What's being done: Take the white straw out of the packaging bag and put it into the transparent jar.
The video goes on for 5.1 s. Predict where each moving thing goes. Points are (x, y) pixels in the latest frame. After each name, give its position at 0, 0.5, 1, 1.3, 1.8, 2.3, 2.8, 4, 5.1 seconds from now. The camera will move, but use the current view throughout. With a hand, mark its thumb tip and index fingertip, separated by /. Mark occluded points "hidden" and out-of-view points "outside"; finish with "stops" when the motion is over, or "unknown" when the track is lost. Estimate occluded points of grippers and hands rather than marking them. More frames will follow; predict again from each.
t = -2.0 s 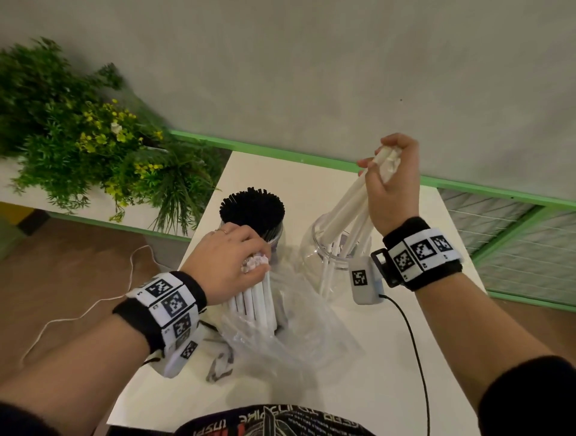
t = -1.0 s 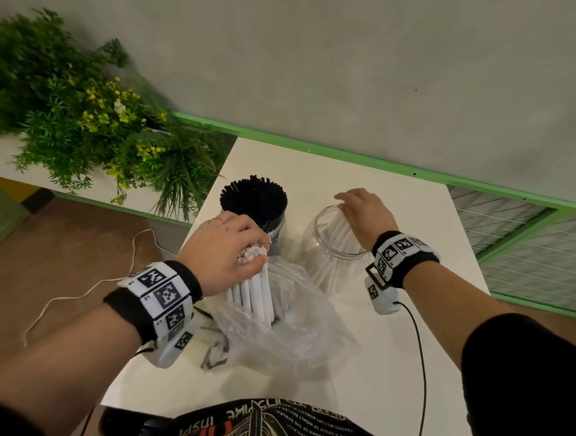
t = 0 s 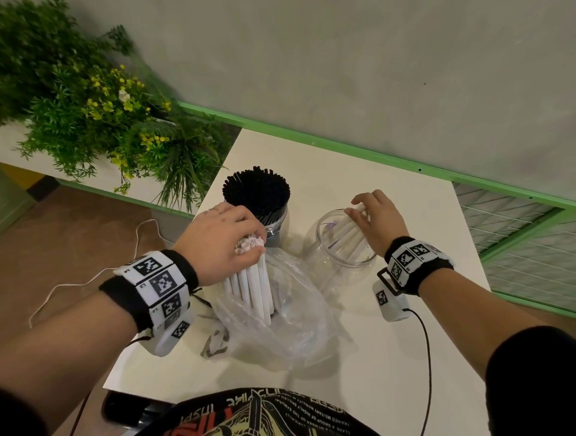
large bundle of white straws: (252, 275) (251, 275) (249, 276) (248, 274) (232, 268) (231, 279) (232, 280) (240, 278) (240, 277)
small bunch of white straws: (347, 236) (348, 236) (346, 236) (332, 244) (332, 244) (332, 244) (332, 244) (332, 244) hidden
small bunch of white straws: hidden hidden hidden hidden (268, 277) (268, 282) (276, 288) (397, 178) (351, 233)
left hand: (263, 247)/(263, 242) (263, 247)/(263, 243) (262, 248)/(263, 243) (263, 251)/(265, 238) (244, 269)/(250, 224) (242, 263)/(247, 253) (244, 261)/(247, 253) (251, 254)/(252, 247) (251, 254)/(253, 247)
right hand: (350, 208)/(354, 203) (350, 209)/(354, 202) (353, 202)/(354, 199) (321, 207)/(322, 189) (246, 275)/(248, 246) (247, 271)/(253, 263) (274, 261)/(264, 245) (461, 148)/(470, 128) (383, 202)/(390, 186)

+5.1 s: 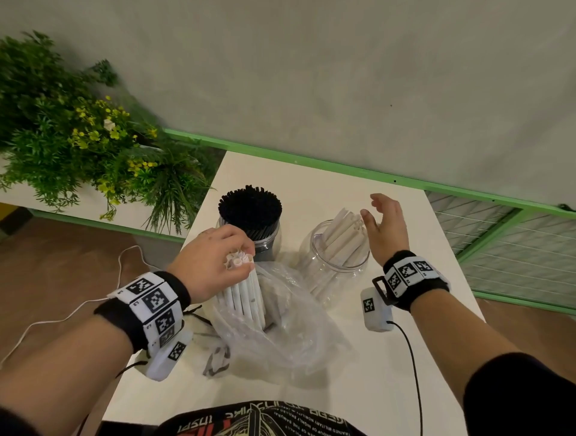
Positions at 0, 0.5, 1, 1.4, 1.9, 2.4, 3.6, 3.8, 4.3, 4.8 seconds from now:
left hand: (251, 266)/(252, 260) (253, 266)/(252, 260) (253, 265)/(252, 259) (253, 266)/(252, 260) (252, 267)/(253, 260) (256, 271)/(258, 264) (253, 273)/(257, 233) stops
right hand: (366, 211)/(371, 196) (335, 229)/(342, 203) (324, 218)/(329, 217) (333, 215)/(338, 213) (337, 209)/(340, 200) (271, 271)/(279, 237) (249, 279)/(261, 247) (248, 278)/(261, 246) (254, 278)/(253, 255) (263, 275)/(273, 258)

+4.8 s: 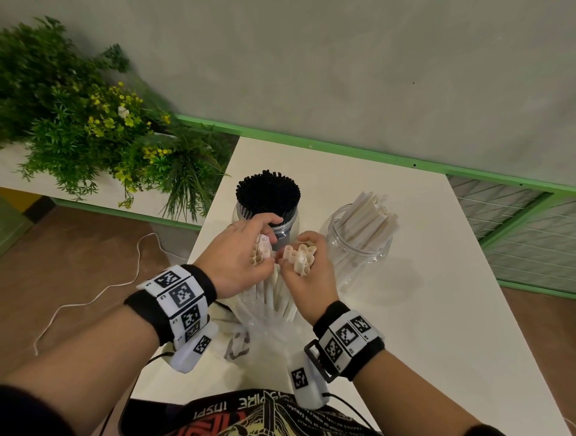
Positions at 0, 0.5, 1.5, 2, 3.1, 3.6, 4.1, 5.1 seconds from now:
large bundle of white straws: (262, 270) (265, 273) (273, 277) (273, 275) (271, 275) (269, 275) stops
small bunch of white straws: (295, 271) (320, 256) (396, 207) (364, 226) (359, 227) (352, 228) (356, 220) (357, 222)
left hand: (271, 258)/(279, 218) (278, 255)/(288, 247) (284, 256)/(284, 258) (283, 253)/(284, 255) (280, 253)/(281, 255) (278, 252)/(279, 255) stops
right hand: (283, 261)/(294, 244) (328, 222)/(338, 197) (422, 176)/(442, 158) (395, 196)/(384, 194) (385, 223)/(376, 207) (346, 216)/(359, 183) (354, 197)/(361, 188) (348, 192)/(351, 163)

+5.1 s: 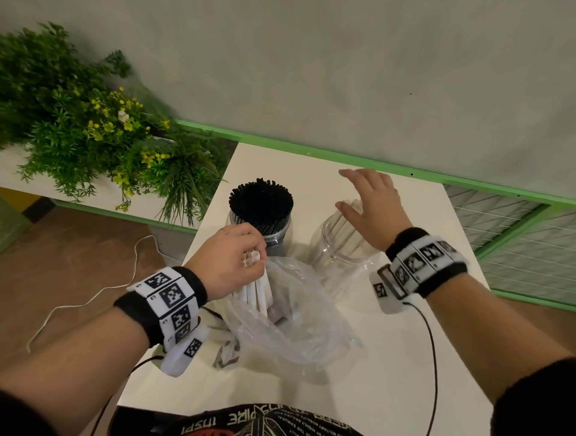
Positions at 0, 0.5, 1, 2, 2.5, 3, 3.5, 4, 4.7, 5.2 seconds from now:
large bundle of white straws: (255, 284) (248, 269) (236, 282) (239, 290) (241, 291) (246, 281) stops
small bunch of white straws: hidden hidden (262, 281) (286, 290) (286, 293) (323, 242) (404, 188) (377, 219) (353, 228) (355, 235)
left hand: (264, 264)/(265, 266) (263, 285)/(262, 234) (252, 279)/(250, 262) (252, 272)/(250, 271) (252, 272)/(251, 270) (257, 263)/(255, 260) stops
right hand: (340, 202)/(344, 174) (250, 294)/(258, 250) (248, 289)/(246, 269) (294, 255)/(287, 245) (295, 259)/(290, 253) (357, 191)/(361, 184) (455, 149)/(467, 137) (413, 182)/(413, 169) (364, 201)/(371, 178) (344, 242)/(392, 207)

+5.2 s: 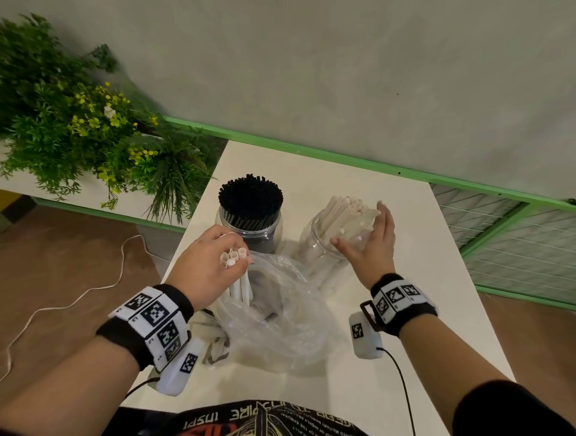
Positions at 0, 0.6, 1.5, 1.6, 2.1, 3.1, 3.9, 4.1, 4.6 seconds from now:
large bundle of white straws: (239, 277) (237, 275) (238, 275) (237, 274) (238, 274) (242, 265) (229, 265) stops
small bunch of white straws: (344, 230) (341, 217) (327, 231) (326, 231) (330, 227) (339, 229) hidden hidden hidden
small bunch of white straws: hidden hidden hidden hidden hidden hidden (260, 267) (259, 267) (266, 278)
left hand: (249, 258)/(246, 257) (248, 258)/(245, 256) (249, 257)/(246, 256) (248, 256)/(246, 255) (248, 255)/(246, 256) (254, 266)/(253, 223) (248, 251)/(244, 249) (247, 250)/(245, 250) (245, 247)/(244, 247)
right hand: (333, 237)/(380, 203) (338, 202)/(361, 173) (314, 210)/(326, 188) (317, 208)/(325, 196) (325, 203)/(330, 196) (236, 277)/(233, 249) (251, 254)/(255, 221) (253, 250)/(243, 225) (269, 252)/(261, 243)

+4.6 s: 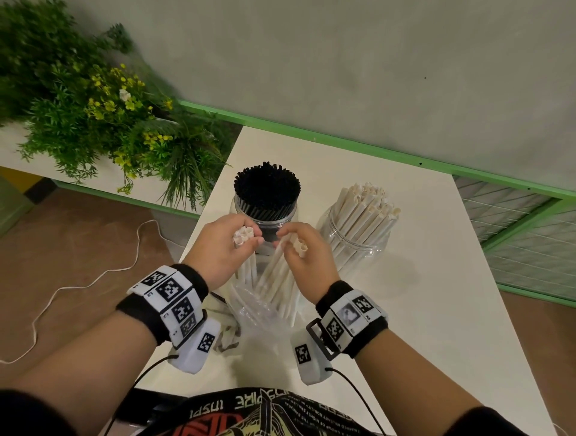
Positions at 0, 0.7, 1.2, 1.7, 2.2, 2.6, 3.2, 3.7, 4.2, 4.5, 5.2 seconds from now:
large bundle of white straws: (246, 256) (250, 255) (250, 256) (248, 257) (248, 256) (248, 255) (250, 254) (244, 248) (245, 246) (260, 245) (290, 246)
small bunch of white straws: (282, 270) (401, 191) (388, 195) (363, 211) (349, 222) (347, 220) (347, 216) (351, 217) (356, 218) stops
clear plastic packaging bag: (265, 310) (265, 310) (265, 310) (265, 310) (265, 310) (265, 310) (265, 310) (265, 310) (265, 310) (254, 297) (269, 296)
left hand: (260, 238)/(260, 238) (265, 232)/(265, 234) (263, 233)/(263, 235) (261, 231)/(261, 233) (263, 232)/(261, 233) (262, 231)/(260, 232) (264, 229)/(261, 229) (262, 233)/(253, 205) (232, 255)/(236, 234) (234, 247)/(237, 246) (278, 273)/(275, 241)
right hand: (285, 243)/(277, 234) (452, 146)/(460, 130) (428, 158)/(423, 139) (377, 179)/(376, 166) (350, 211)/(349, 188) (337, 203)/(343, 185) (348, 180)/(344, 179) (332, 192)/(328, 171) (226, 271)/(239, 237) (240, 253)/(248, 244) (277, 252)/(283, 222)

